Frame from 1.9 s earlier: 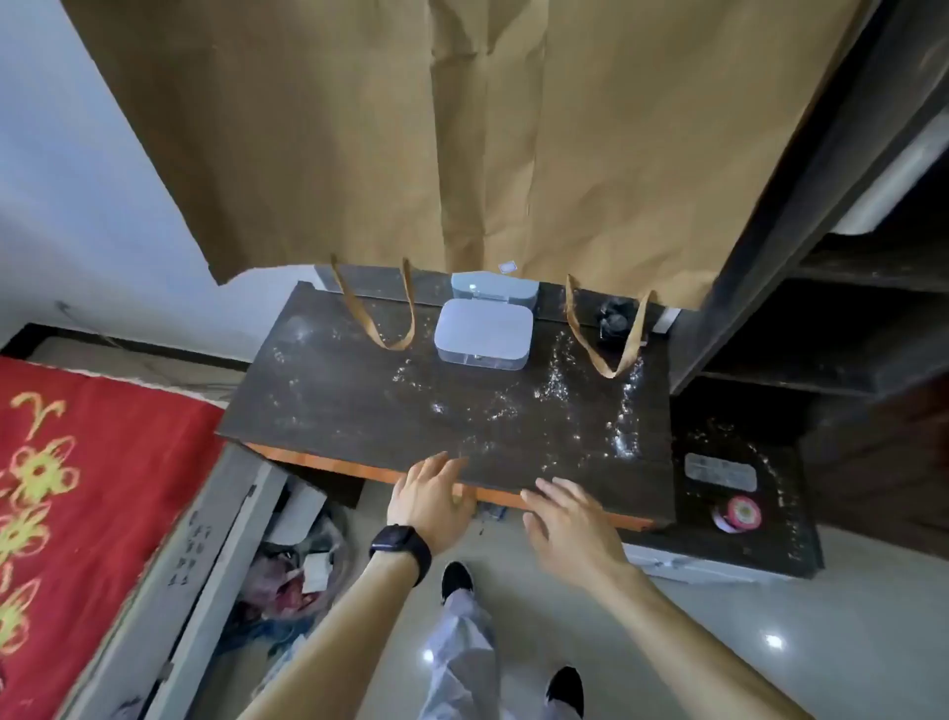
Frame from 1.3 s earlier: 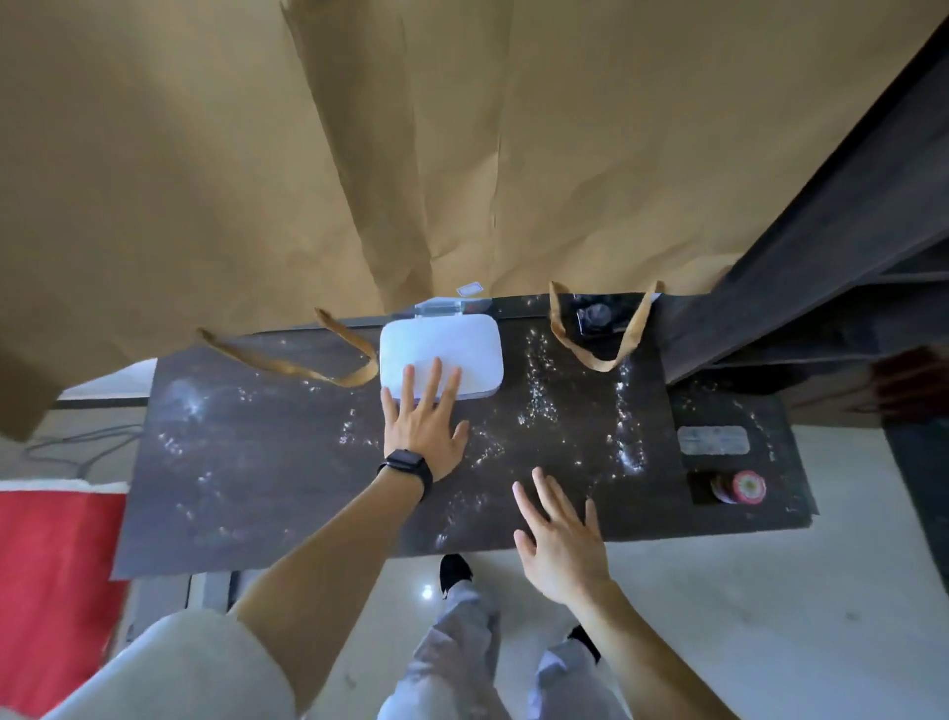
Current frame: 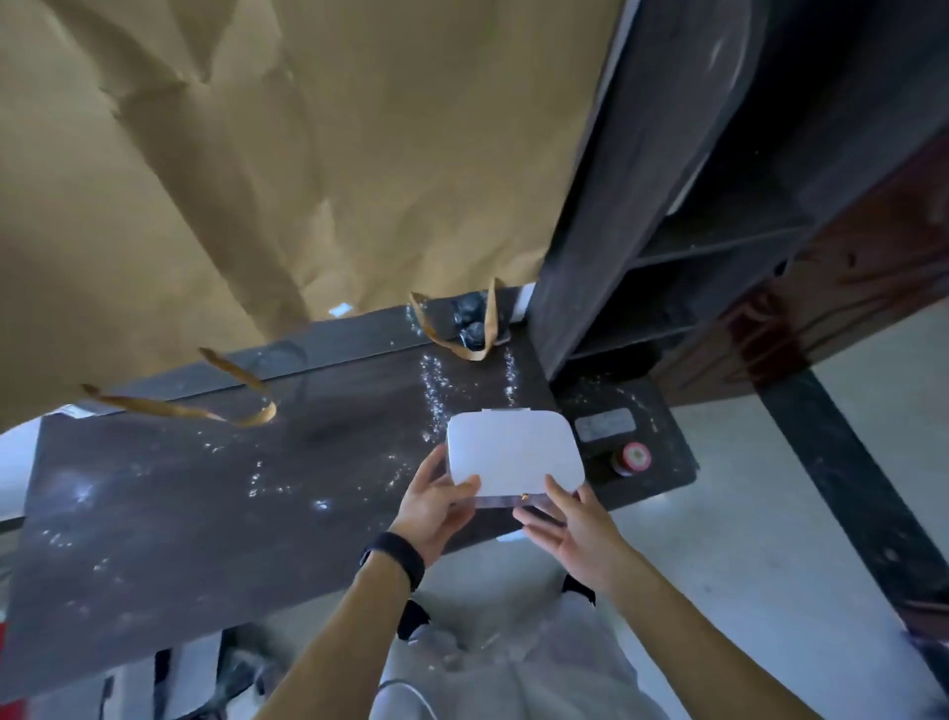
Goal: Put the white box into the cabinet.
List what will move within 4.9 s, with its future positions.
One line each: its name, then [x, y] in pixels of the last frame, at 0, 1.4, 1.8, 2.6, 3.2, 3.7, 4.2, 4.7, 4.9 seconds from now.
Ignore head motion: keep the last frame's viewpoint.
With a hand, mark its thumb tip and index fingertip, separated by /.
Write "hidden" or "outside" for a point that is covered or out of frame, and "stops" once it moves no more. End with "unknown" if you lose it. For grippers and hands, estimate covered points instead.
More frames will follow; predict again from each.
white box with gold clasp: [513, 454] [634, 299] [649, 295] stops
clear flat plastic case: [605, 425] [605, 425] [605, 425] [607, 424] [638, 371] [604, 336] [593, 330] [598, 318] [598, 317]
small jar with pink lid: [632, 459] [632, 459] [632, 459] [631, 457] [713, 418] [661, 303] [631, 297] stops
left hand: [482, 486]/[466, 446] [585, 278]/[656, 195] [643, 369]/[649, 305] [592, 434]/[581, 417] [636, 385]/[619, 388] [607, 321]/[602, 339] [596, 327]/[601, 339] [593, 318]/[607, 333] [596, 316]/[602, 333]
right hand: [541, 480]/[546, 476] [638, 306]/[643, 316] [679, 347]/[677, 343] [627, 474]/[630, 436] [708, 432]/[713, 397] [654, 320]/[665, 278] [627, 320]/[633, 284] [629, 316]/[633, 282] [627, 325]/[633, 284]

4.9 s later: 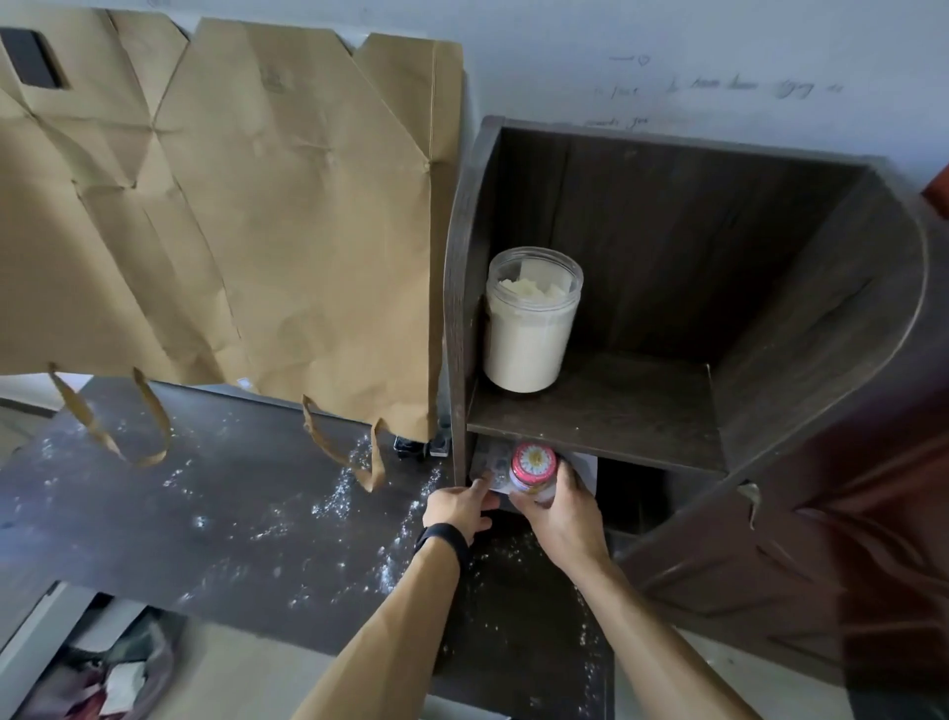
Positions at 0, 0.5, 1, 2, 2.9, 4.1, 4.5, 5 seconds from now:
black bottle: [411, 445] [411, 445] [414, 461] [422, 499] [636, 490] [635, 484] [629, 487] [621, 490]
small clear bottle with black cap: [439, 445] [439, 445] [450, 471] [479, 542] [706, 566] [708, 633] [616, 508] [605, 512]
left hand: [490, 469]/[494, 490] [388, 533]/[385, 502] [389, 456]/[401, 420] [423, 524]/[423, 488] [632, 514]/[625, 465] [632, 526]/[641, 465] [507, 522]/[530, 449] [510, 499]/[509, 424]
right hand: [511, 494]/[548, 454] [446, 579]/[464, 543] [416, 479]/[435, 425] [477, 538]/[479, 526] [697, 567]/[698, 550] [689, 628]/[691, 605] [614, 512]/[621, 501] [599, 551]/[616, 506]

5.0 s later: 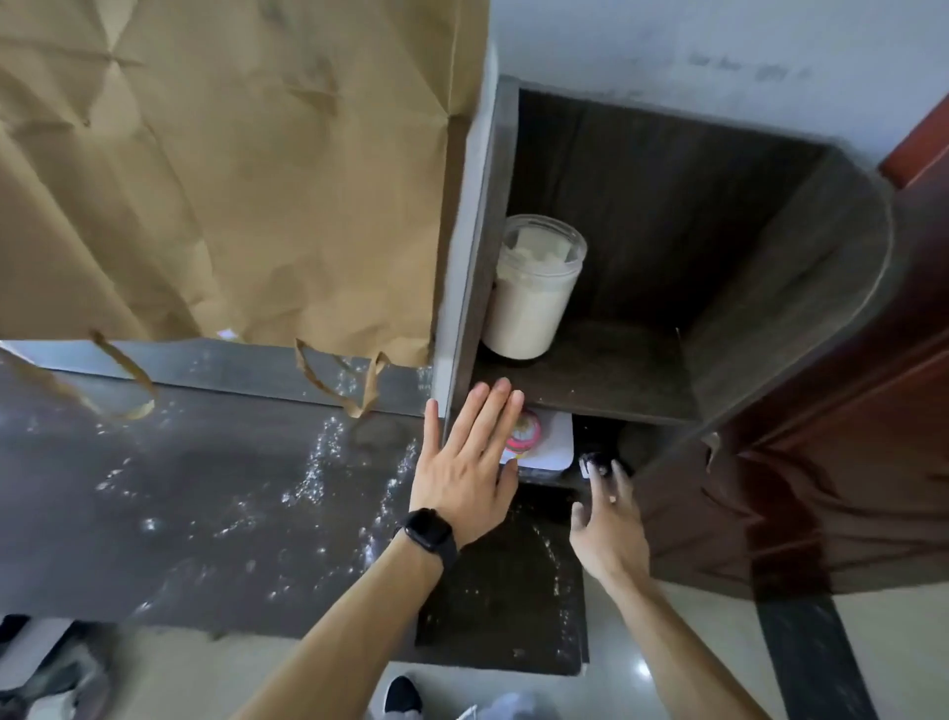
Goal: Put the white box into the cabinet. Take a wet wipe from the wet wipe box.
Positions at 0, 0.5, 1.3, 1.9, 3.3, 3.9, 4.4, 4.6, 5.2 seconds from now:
left hand: [506, 464]/[507, 391] [507, 461]/[509, 390] outside outside outside outside outside outside outside
right hand: [580, 506]/[592, 464] [580, 483]/[592, 442] outside unknown

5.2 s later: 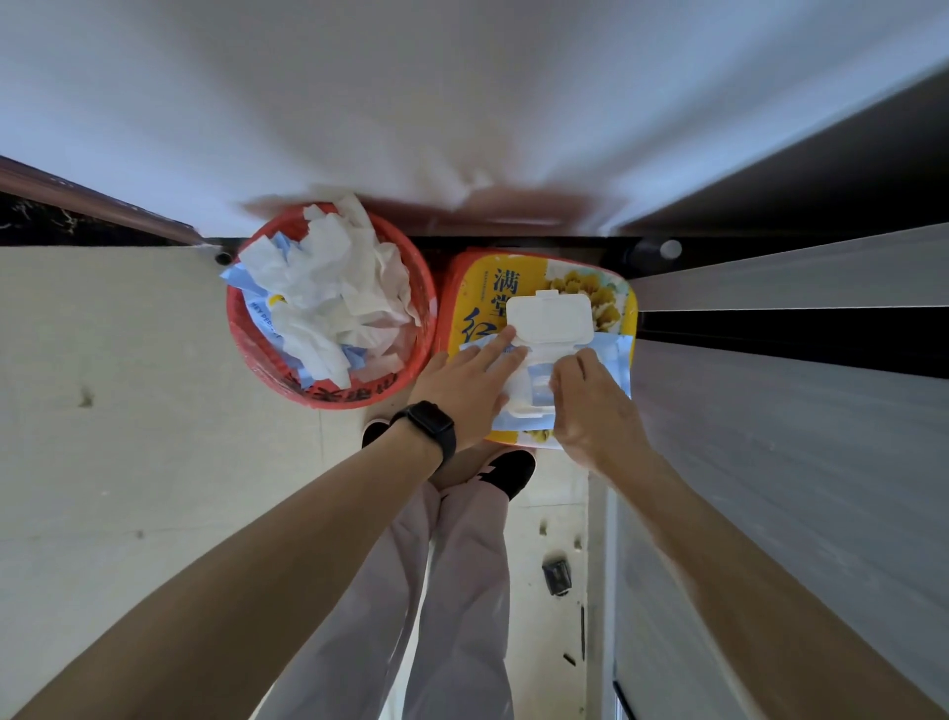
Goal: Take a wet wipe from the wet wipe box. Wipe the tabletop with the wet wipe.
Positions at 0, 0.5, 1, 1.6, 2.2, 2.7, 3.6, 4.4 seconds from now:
blue wet wipe pack with flip lid: [546, 383] [551, 383] [555, 372] [569, 379] [553, 383] [553, 383] hidden hidden
white wet wipe: hidden [630, 449] [611, 579] [592, 528] outside hidden hidden hidden
left hand: [503, 391]/[522, 338] [515, 420]/[491, 400] [544, 442]/[586, 380] [559, 421]/[572, 366] outside/[793, 583] unknown
right hand: [570, 390]/[565, 389] [722, 507]/[723, 503] [648, 588]/[644, 599] [633, 527]/[630, 538] outside unknown

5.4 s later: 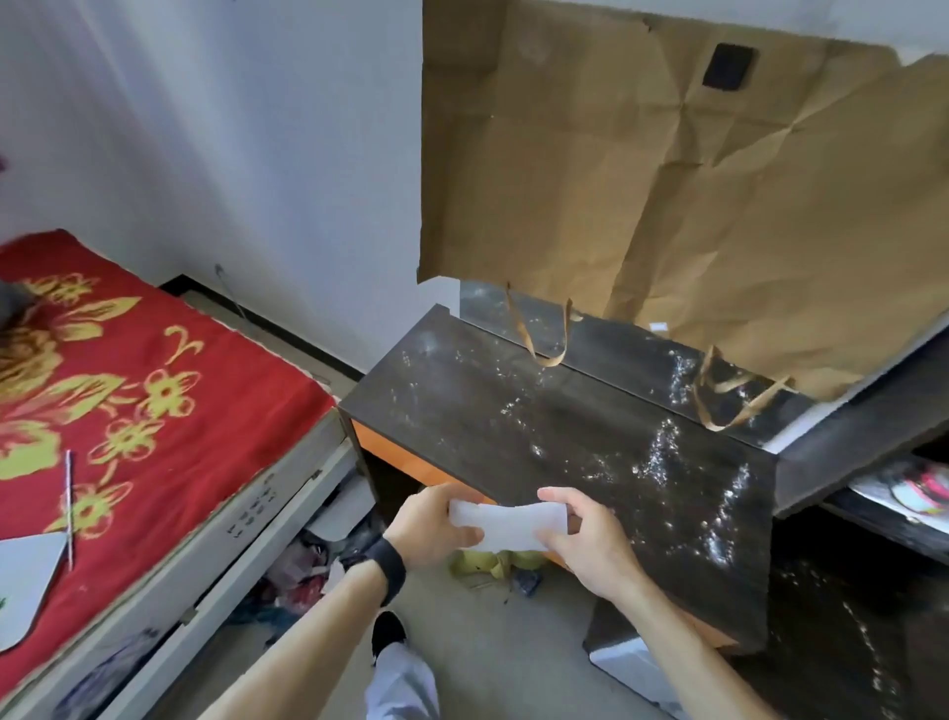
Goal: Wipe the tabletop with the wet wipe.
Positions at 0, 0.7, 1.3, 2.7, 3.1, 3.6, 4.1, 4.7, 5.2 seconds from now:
white wet wipe: [509, 526] [376, 385] [466, 404] [503, 346] [432, 333] [517, 360] [358, 400] [431, 391] [446, 383]
left hand: [482, 531]/[481, 500] [357, 407]/[357, 405] [349, 416]/[352, 384] [376, 387]/[377, 369] [394, 386]/[389, 367] [374, 391]/[371, 374] [333, 417]/[333, 399] [382, 419]/[387, 397] [346, 415]/[357, 387]
right hand: [543, 535]/[536, 496] [391, 350]/[399, 345] [439, 418]/[472, 402] [474, 352]/[505, 346] [411, 347]/[430, 330] [485, 367]/[518, 360] [360, 425]/[360, 397] [412, 416]/[436, 392] [416, 396]/[447, 385]

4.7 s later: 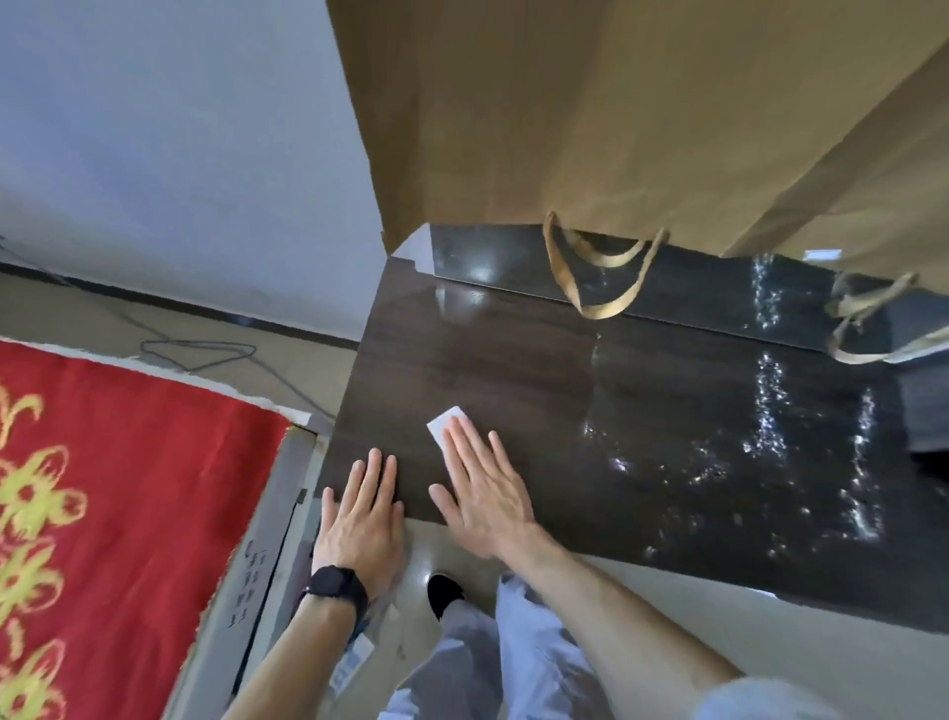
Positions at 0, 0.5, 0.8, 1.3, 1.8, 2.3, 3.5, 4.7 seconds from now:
white wet wipe: [449, 430] [466, 411] [361, 462] [615, 460] [718, 497] [508, 452] [564, 357] [675, 331]
left hand: [395, 501]/[384, 456] [339, 518]/[333, 461] [319, 531]/[320, 470] [431, 511]/[425, 463] [432, 514]/[423, 465] [442, 510]/[426, 462] [476, 468]/[459, 423] [505, 449]/[464, 414]
right hand: [439, 483]/[457, 428] [433, 451]/[467, 409] [356, 517]/[360, 459] [558, 477]/[609, 460] [679, 519]/[719, 496] [497, 499]/[514, 448] [537, 394]/[564, 356] [653, 359]/[677, 331]

